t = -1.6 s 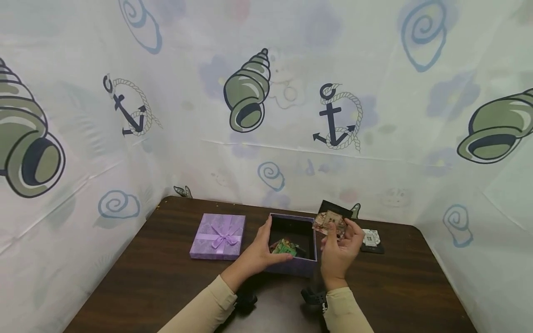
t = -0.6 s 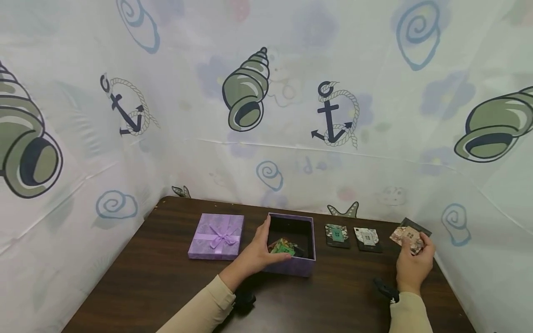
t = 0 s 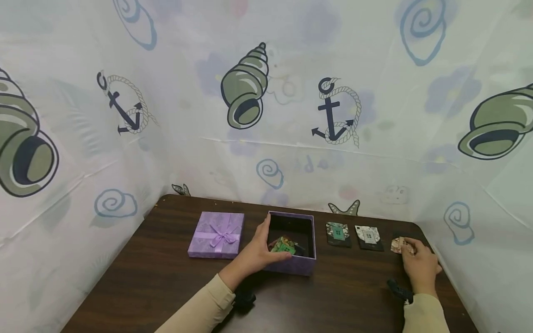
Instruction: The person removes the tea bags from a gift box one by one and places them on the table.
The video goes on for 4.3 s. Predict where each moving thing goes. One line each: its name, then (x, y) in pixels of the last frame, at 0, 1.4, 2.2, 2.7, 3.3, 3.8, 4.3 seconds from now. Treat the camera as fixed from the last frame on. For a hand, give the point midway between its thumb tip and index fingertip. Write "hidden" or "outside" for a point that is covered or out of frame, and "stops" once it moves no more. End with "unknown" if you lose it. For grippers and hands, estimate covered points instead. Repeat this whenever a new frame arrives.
right hand: (399, 241) (408, 240) (343, 218) (285, 221) (274, 228) (272, 237) (274, 237)

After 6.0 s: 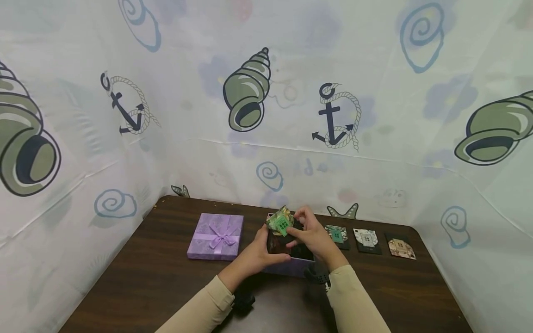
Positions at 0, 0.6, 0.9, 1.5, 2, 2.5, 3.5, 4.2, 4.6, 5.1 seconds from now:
green and black tea bag: (281, 224) (290, 221) (302, 223) (321, 237) (321, 244) (331, 263) (341, 269) (343, 266) stops
right hand: (283, 222) (285, 221) (296, 222) (319, 238) (318, 245) (329, 258) (332, 267) (332, 268) (334, 267) (335, 264)

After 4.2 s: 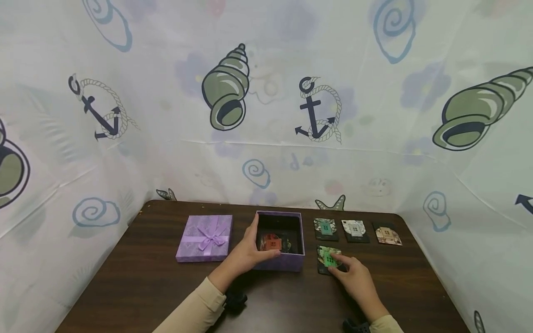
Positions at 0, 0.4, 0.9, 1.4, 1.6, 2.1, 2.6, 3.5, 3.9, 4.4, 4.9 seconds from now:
right hand: (322, 261) (323, 260) (324, 257) (329, 250) (327, 245) (293, 226) (272, 215) (269, 221) (262, 232) (264, 238) (264, 232)

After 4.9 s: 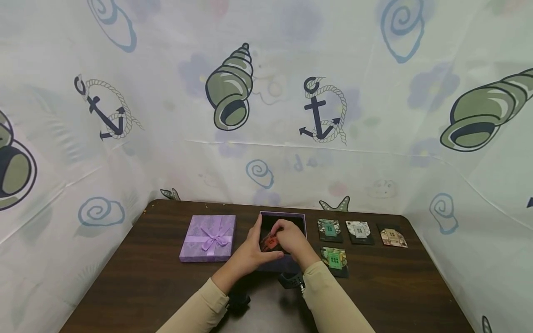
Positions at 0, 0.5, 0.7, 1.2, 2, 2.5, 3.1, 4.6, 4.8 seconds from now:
red and black tea bag: (271, 242) (270, 235) (270, 234) (274, 222) (288, 229) (318, 234) (347, 244) (366, 262) (366, 262)
right hand: (267, 234) (266, 228) (268, 226) (269, 222) (286, 234) (312, 241) (342, 249) (364, 259) (363, 261)

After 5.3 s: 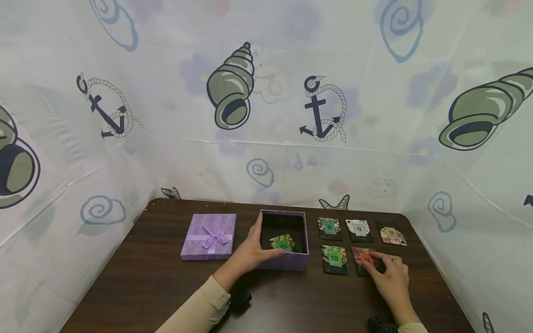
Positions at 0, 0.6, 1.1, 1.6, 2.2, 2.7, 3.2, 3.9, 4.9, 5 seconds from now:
green and black tea bag: (281, 243) (281, 243) (281, 243) (281, 243) (281, 243) (279, 244) (276, 246) hidden (278, 231) (278, 230)
right hand: (359, 258) (371, 252) (356, 237) (301, 227) (273, 236) (268, 233) (267, 241) (276, 244) (271, 229) (271, 227)

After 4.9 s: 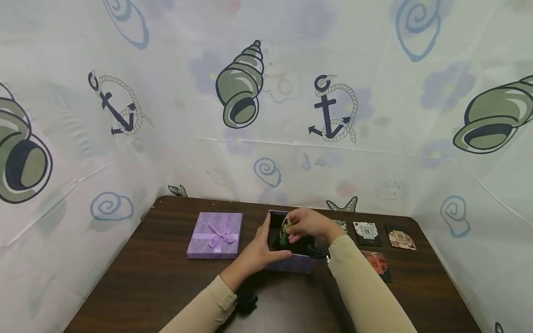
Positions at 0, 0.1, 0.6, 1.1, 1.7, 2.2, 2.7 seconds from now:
green and black tea bag: (285, 232) (285, 231) (285, 224) (295, 219) (338, 223) (382, 237) (416, 257)
right hand: (277, 230) (277, 227) (279, 226) (288, 219) (332, 221) (382, 234) (417, 256)

